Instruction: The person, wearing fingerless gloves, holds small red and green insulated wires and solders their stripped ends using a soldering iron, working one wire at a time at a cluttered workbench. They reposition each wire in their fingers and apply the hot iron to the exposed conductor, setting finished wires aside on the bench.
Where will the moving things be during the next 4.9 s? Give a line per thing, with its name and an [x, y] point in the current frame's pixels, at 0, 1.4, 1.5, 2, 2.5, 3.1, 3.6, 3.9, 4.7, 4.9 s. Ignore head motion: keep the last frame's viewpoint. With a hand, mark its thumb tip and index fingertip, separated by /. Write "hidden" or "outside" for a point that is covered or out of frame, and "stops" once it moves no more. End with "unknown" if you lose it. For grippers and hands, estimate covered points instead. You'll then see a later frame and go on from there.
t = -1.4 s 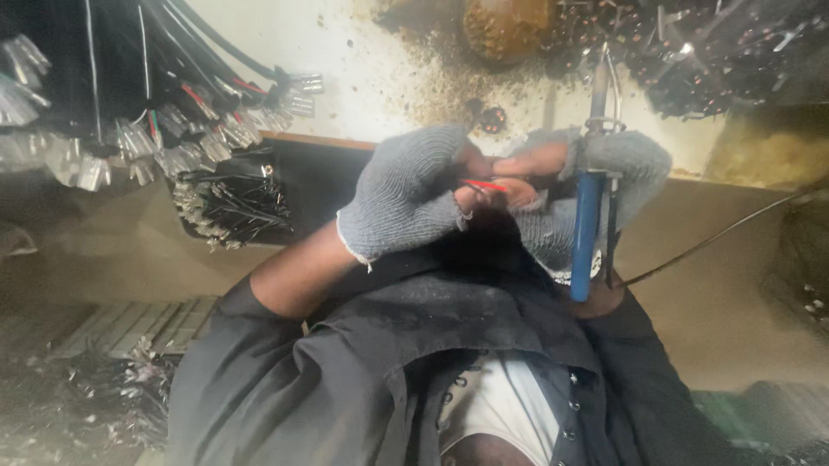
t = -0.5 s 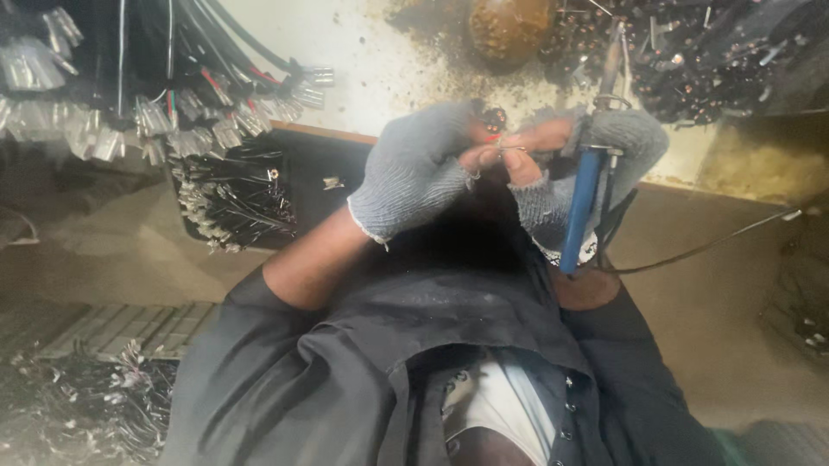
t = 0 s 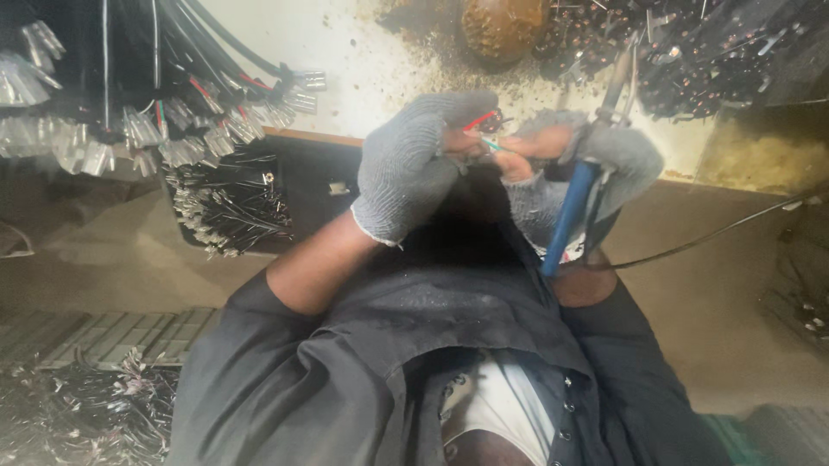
blue-handled soldering iron: [587, 166] [593, 158] [593, 157] [606, 157] [552, 153] [577, 160] [544, 202] [539, 211] [528, 212] [534, 208]
black cable with red and green wires: [471, 132] [469, 157] [468, 158] [459, 187] [437, 46] [443, 138] [460, 135] [463, 135] stops
left hand: [475, 147]/[477, 122] [485, 169]/[479, 150] [482, 170]/[480, 151] [477, 165]/[459, 158] [465, 53]/[440, 42] [460, 138]/[449, 128] [469, 141]/[458, 125] stops
right hand: [505, 155]/[544, 134] [502, 163]/[518, 152] [500, 164]/[516, 155] [521, 157]/[530, 152] [499, 127]/[512, 107] [497, 191]/[510, 125] [507, 215]/[521, 175] [506, 208]/[520, 181] [516, 191]/[515, 190] [500, 196]/[509, 179]

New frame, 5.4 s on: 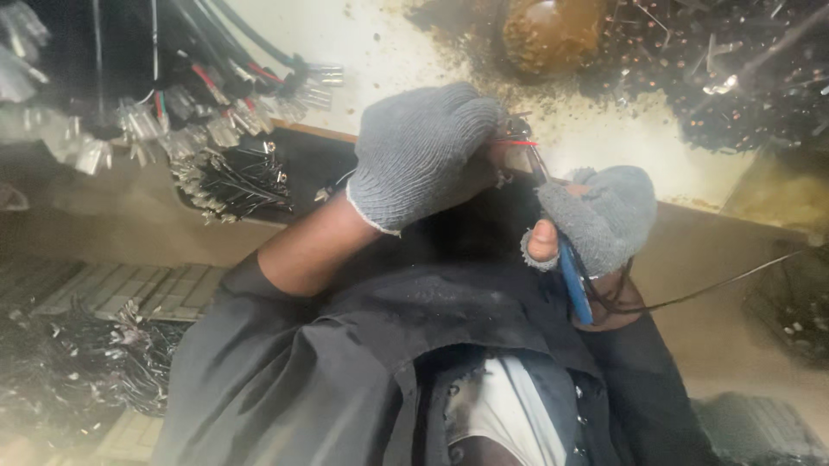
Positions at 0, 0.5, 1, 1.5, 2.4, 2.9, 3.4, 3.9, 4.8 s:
blue-handled soldering iron: [560, 229] [557, 228] [552, 230] [560, 229] [615, 162] [636, 176] [618, 187] [628, 180] [623, 188]
black cable with red and green wires: [500, 142] [502, 141] [501, 143] [502, 140] [512, 150] [517, 164] [514, 170] stops
small round black connector: [517, 129] [517, 129] [517, 129] [517, 129] [517, 129] [533, 133] [532, 124] stops
left hand: [493, 150]/[490, 129] [490, 140]/[486, 130] [490, 159]/[492, 129] [498, 141]/[483, 133] [496, 164]/[497, 142] [511, 168]/[503, 149] [500, 176]/[500, 162] [512, 184]/[501, 150] [507, 182]/[499, 164]
right hand: [531, 216]/[541, 199] [529, 215]/[541, 198] [533, 210]/[545, 194] [542, 208]/[555, 195] [539, 154]/[542, 140] [533, 172]/[558, 153] [528, 184]/[544, 168] [536, 183]/[545, 177] [531, 178]/[543, 176]

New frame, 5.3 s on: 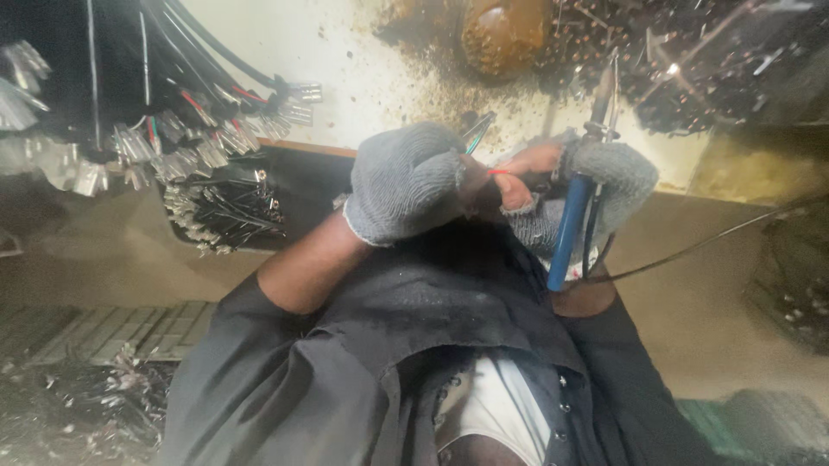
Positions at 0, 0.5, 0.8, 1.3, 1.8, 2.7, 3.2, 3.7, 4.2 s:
blue-handled soldering iron: [584, 179] [578, 158] [573, 160] [577, 160] [591, 193] [535, 168] [534, 167] [551, 201] [529, 219]
black cable with red and green wires: [484, 171] [433, 49] [435, 51] [431, 56] [459, 195] [456, 149] [459, 148] [456, 150] [466, 144]
small round black connector: [484, 120] outside outside [475, 83] [501, 165] [477, 135] stops
left hand: [476, 180]/[468, 172] [452, 61]/[436, 53] [457, 53]/[438, 47] [455, 55]/[438, 55] [484, 206]/[467, 202] [466, 153]/[452, 149] [470, 150]/[457, 141] [471, 141]/[463, 136] [468, 147]/[463, 137]
right hand: [495, 174]/[506, 176] [502, 137]/[521, 132] [502, 141]/[506, 143] [503, 145]/[515, 141] [503, 190]/[522, 157] [475, 148]/[495, 127] [482, 145]/[496, 129] [503, 213]/[512, 162] [498, 211]/[505, 188]

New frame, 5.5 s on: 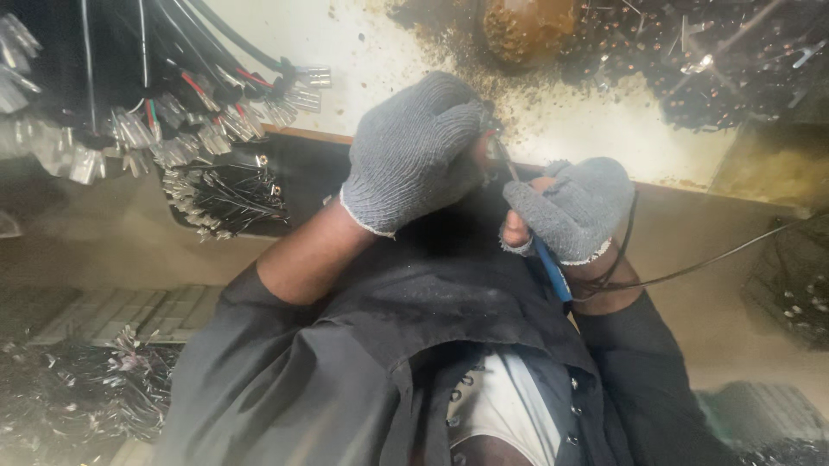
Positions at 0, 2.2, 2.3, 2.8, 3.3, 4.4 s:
blue-handled soldering iron: [531, 220] [642, 135] [641, 142] [622, 147] [629, 101] [584, 172]
right hand: [511, 198]/[517, 207] [565, 133]/[646, 92] [561, 142]/[600, 105] [539, 140]/[559, 123] [597, 71]/[628, 64] [503, 161]/[523, 119]

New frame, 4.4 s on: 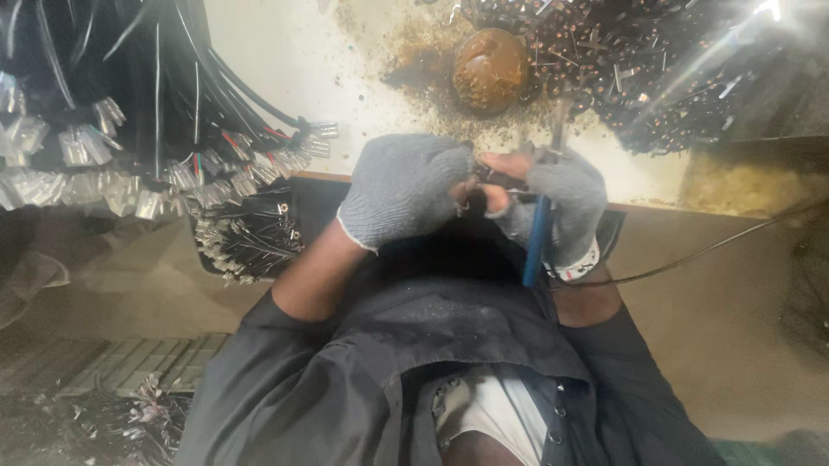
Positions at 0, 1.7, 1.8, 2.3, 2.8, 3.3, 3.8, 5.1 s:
blue-handled soldering iron: [547, 197] [537, 175] [538, 175] [567, 185] [544, 213] [589, 212] [572, 206] [573, 187]
black cable with red and green wires: hidden hidden [206, 61] [316, 179] [471, 210] [475, 190] [473, 222] [465, 190]
small round black connector: [479, 175] [486, 159] stops
left hand: [469, 182]/[459, 175] [226, 84]/[201, 72] [222, 89]/[186, 81] [332, 171]/[334, 148] [456, 241]/[455, 203] [470, 198]/[467, 198] [462, 231]/[458, 223] [479, 195]/[465, 184]
right hand: [477, 192]/[493, 157] [476, 165]/[511, 153] [482, 167]/[512, 160] [499, 192]/[516, 164] [484, 207]/[494, 198] [502, 200]/[513, 198] [489, 221]/[502, 216] [494, 188]/[504, 179]

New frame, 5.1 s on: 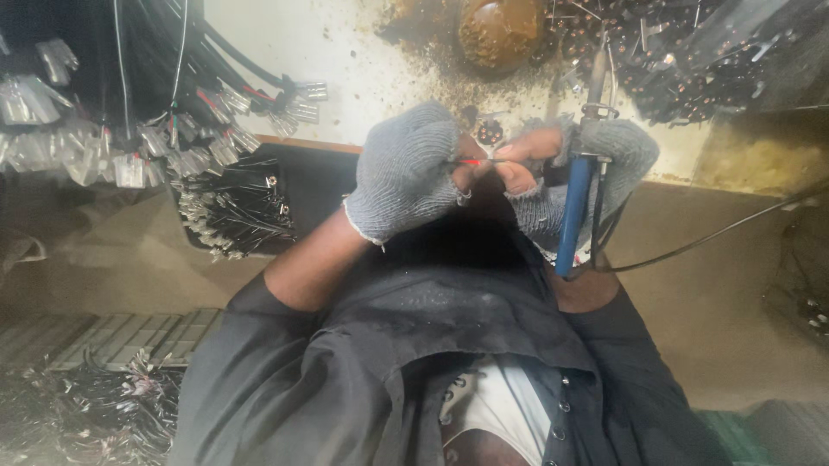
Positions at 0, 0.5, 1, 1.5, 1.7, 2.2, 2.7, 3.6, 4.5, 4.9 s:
blue-handled soldering iron: [584, 158] [584, 151] [587, 157] [561, 153] [556, 155] [551, 164] [566, 178] [530, 220] [547, 216] [535, 221]
black cable with red and green wires: [466, 162] [472, 161] [455, 124] [442, 62] [445, 61] [457, 132] [477, 143] [481, 143] stops
left hand: [481, 168]/[466, 155] [476, 167]/[468, 157] [469, 123]/[452, 119] [469, 76]/[444, 52] [471, 74]/[450, 51] [470, 136]/[449, 130] [486, 145]/[460, 141] [471, 149]/[468, 135] [474, 139]/[463, 137] [479, 144]/[471, 134]
right hand: [499, 159]/[509, 150] [496, 159]/[508, 155] [507, 138]/[519, 144] [504, 135]/[515, 132] [495, 133]/[520, 126] [469, 160]/[507, 121] [519, 183]/[542, 152] [509, 199]/[505, 186] [517, 202]/[524, 185] [508, 207]/[517, 190]

